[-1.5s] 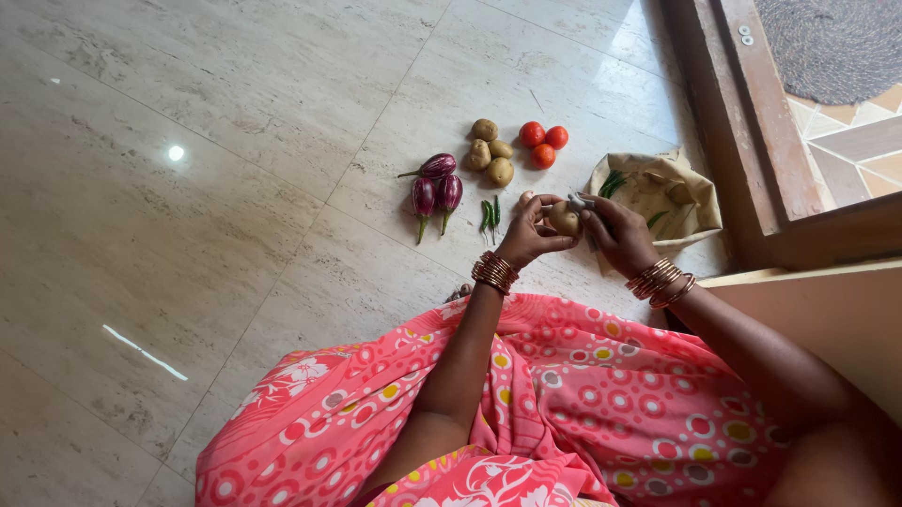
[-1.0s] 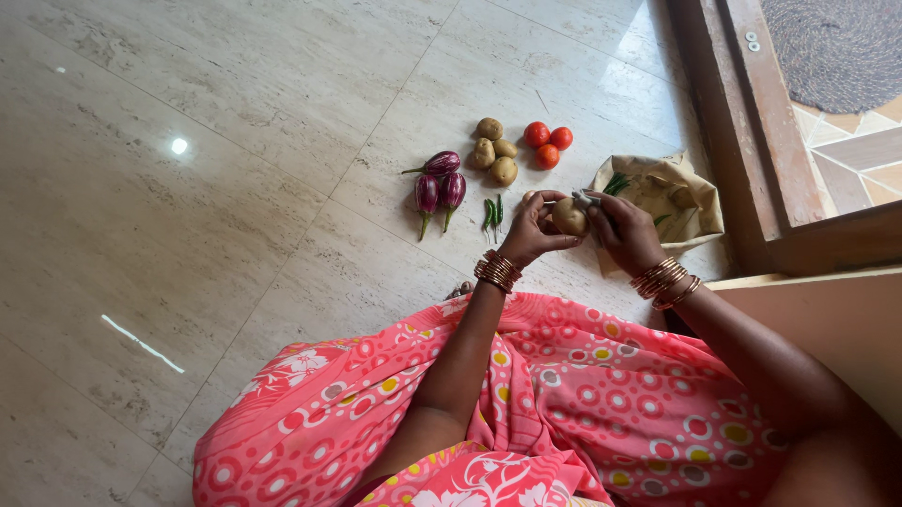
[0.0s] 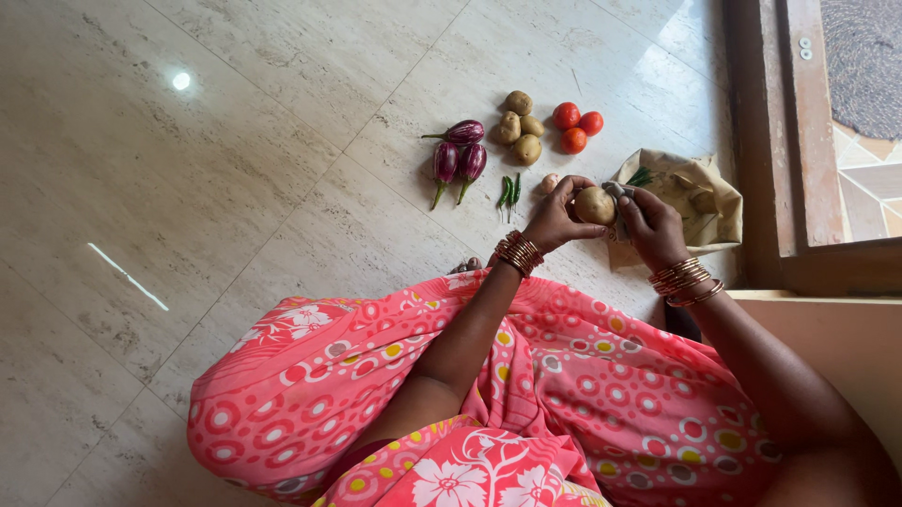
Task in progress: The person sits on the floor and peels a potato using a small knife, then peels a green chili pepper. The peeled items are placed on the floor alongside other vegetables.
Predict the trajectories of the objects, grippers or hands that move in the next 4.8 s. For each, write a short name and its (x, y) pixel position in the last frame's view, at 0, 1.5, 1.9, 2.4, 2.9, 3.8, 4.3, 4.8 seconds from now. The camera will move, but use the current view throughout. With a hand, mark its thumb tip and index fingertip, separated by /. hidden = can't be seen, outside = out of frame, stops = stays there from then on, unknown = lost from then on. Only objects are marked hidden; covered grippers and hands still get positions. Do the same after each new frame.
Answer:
small grey cloth: (616, 196) (620, 202) (614, 195) (621, 197) (589, 207) (593, 206) (614, 188) (620, 192)
right hand: (621, 199)/(617, 191) (630, 199)/(613, 211) (618, 209)/(619, 194) (627, 197)/(618, 201) (600, 231)/(594, 208) (602, 225)/(595, 207) (622, 203)/(619, 184) (628, 201)/(622, 186)

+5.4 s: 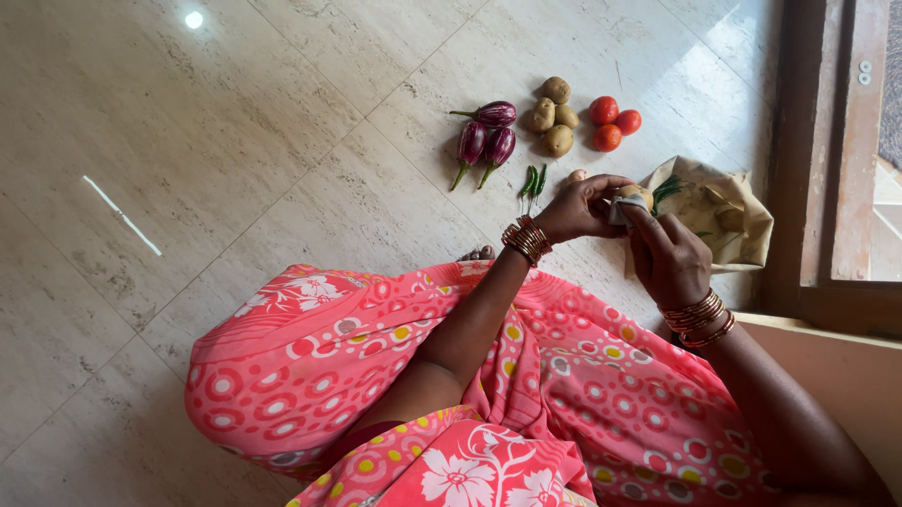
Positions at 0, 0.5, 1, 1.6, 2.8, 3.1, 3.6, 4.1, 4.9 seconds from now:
brown potato: (634, 197) (631, 210) (629, 216) (629, 202) (629, 214) (628, 207) (629, 212) (623, 209) (637, 226)
small grey cloth: (624, 207) (653, 196) (651, 196) (619, 210) (651, 198) (628, 214) (652, 201) (650, 203) (657, 205)
left hand: (626, 232)/(636, 186) (628, 242)/(637, 189) (629, 246)/(641, 191) (625, 241)/(625, 188) (628, 244)/(633, 193) (623, 242)/(623, 193) (630, 241)/(624, 194) (628, 238)/(624, 195) (630, 256)/(639, 202)
right hand: (632, 231)/(628, 207) (662, 208)/(660, 191) (658, 209)/(658, 188) (631, 240)/(624, 216) (658, 214)/(657, 193) (633, 241)/(623, 221) (663, 213)/(657, 195) (654, 227)/(650, 210) (668, 217)/(668, 195)

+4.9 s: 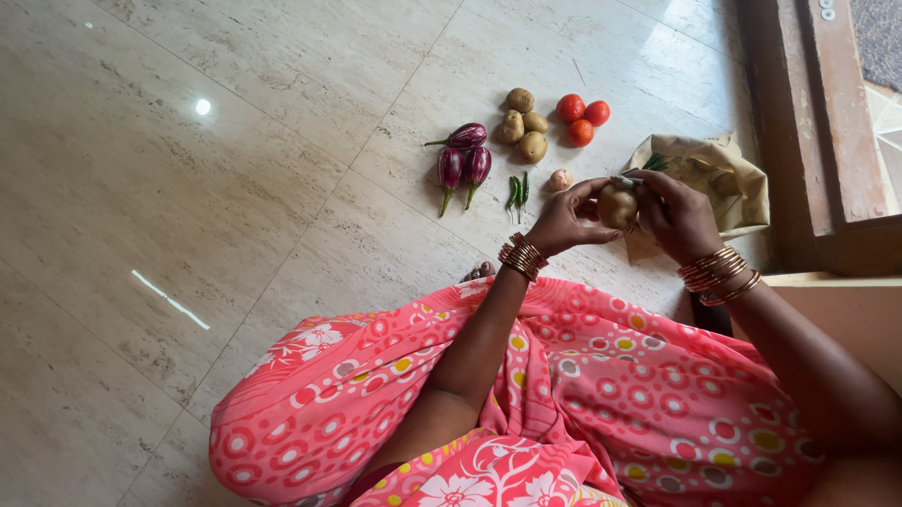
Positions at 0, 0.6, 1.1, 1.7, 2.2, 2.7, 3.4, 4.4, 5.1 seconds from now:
brown potato: (616, 206) (610, 187) (613, 199) (601, 188) (608, 201) (602, 199) (602, 185) stops
small grey cloth: (624, 183) (604, 193) (624, 176) (594, 199) (621, 178) (600, 187) (589, 200) stops
left hand: (615, 237)/(613, 182) (607, 221)/(606, 172) (611, 228)/(607, 174) (601, 225)/(596, 173) (604, 233)/(605, 178) (599, 226)/(603, 176) (594, 215)/(593, 171) (591, 208)/(588, 169) (588, 205)/(588, 164)
right hand: (638, 192)/(633, 171) (607, 220)/(603, 200) (636, 182)/(631, 174) (602, 228)/(593, 205) (633, 188)/(626, 177) (616, 216)/(608, 191) (599, 226)/(592, 202) (605, 220)/(595, 199) (598, 225)/(590, 205)

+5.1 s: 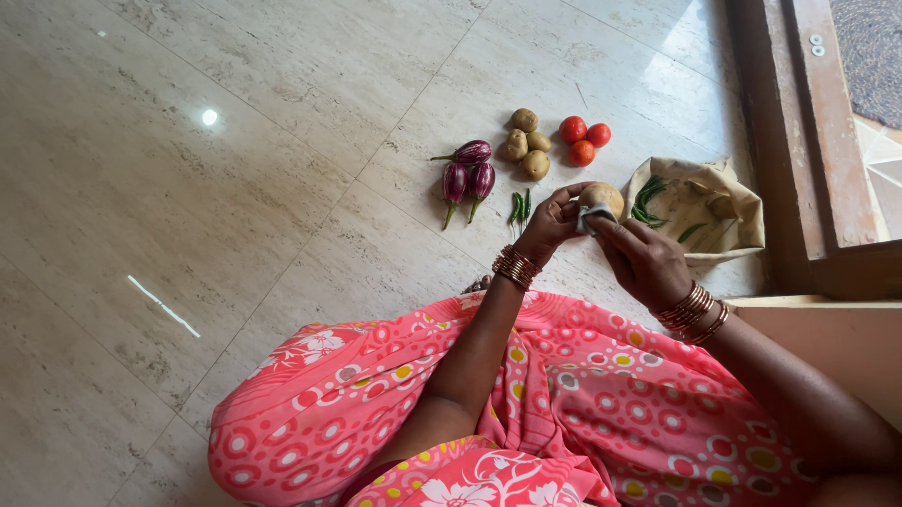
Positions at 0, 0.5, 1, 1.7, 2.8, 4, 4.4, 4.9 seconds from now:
brown potato: (602, 200) (605, 213) (605, 199) (612, 201) (612, 206) (625, 211) (621, 196) (625, 211)
small grey cloth: (593, 215) (623, 195) (599, 210) (601, 211) (611, 197) (636, 191) (610, 206) (625, 197)
left hand: (592, 222)/(593, 183) (602, 239)/(601, 192) (599, 229)/(598, 194) (597, 222)/(604, 195) (601, 220)/(610, 193) (625, 234)/(630, 194) (617, 226)/(621, 186) (625, 235)/(630, 186)
right hand: (602, 241)/(595, 222) (634, 212)/(628, 191) (616, 231)/(609, 208) (610, 241)/(601, 215) (619, 220)/(616, 196) (644, 201)/(637, 190) (624, 225)/(618, 206) (634, 219)/(627, 197)

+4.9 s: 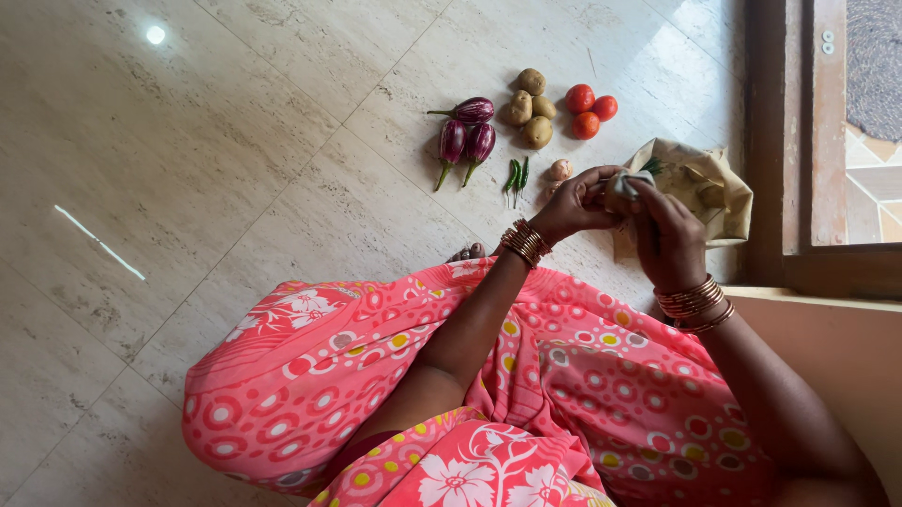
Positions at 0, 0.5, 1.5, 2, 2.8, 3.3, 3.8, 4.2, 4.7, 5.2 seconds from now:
brown potato: (620, 197) (641, 219) (631, 201) (634, 209) (627, 208) (624, 190) (618, 192) (618, 190) (615, 188) (616, 195)
small grey cloth: (631, 183) (652, 213) (648, 189) (655, 190) (649, 193) (629, 198) (642, 188) (635, 192) (632, 197) (645, 193)
left hand: (618, 221)/(627, 171) (631, 249)/(652, 195) (626, 229)/(640, 178) (623, 242)/(638, 182) (621, 238)/(630, 186) (617, 223)/(622, 176) (613, 218)/(621, 175) (608, 216)/(620, 170) (609, 212)/(618, 172) (613, 223)/(615, 176)
right hand: (637, 207)/(634, 183) (660, 233)/(656, 208) (653, 213)/(649, 189) (661, 198)/(649, 183) (654, 202)/(643, 187) (632, 222)/(630, 193) (638, 213)/(645, 181) (639, 216)/(639, 184) (633, 220)/(635, 191) (651, 208)/(649, 185)

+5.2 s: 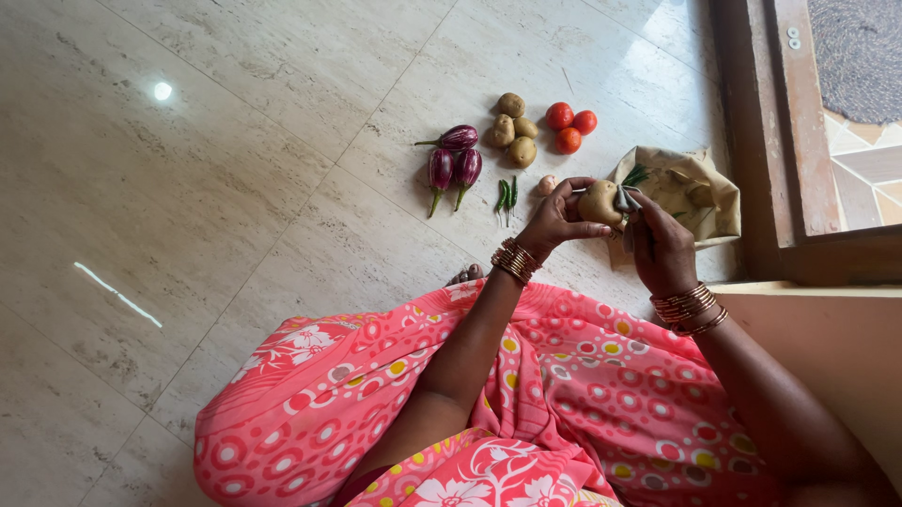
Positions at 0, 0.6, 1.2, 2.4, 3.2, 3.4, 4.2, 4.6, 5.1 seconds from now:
small grey cloth: (626, 200) (607, 210) (595, 219) (621, 212) (622, 208) (611, 211) (596, 222) (628, 214) (612, 207)
left hand: (601, 232)/(598, 185) (600, 233)/(587, 183) (600, 235)/(592, 188) (602, 242)/(589, 190) (602, 242)/(590, 192) (602, 241)/(589, 196) (602, 244)/(594, 199) stops
right hand: (633, 214)/(628, 193) (620, 228)/(614, 204) (604, 235)/(603, 216) (626, 216)/(622, 211) (624, 213)/(621, 207) (616, 225)/(621, 211) (599, 242)/(604, 224) (634, 210)/(627, 209) (618, 226)/(619, 213)

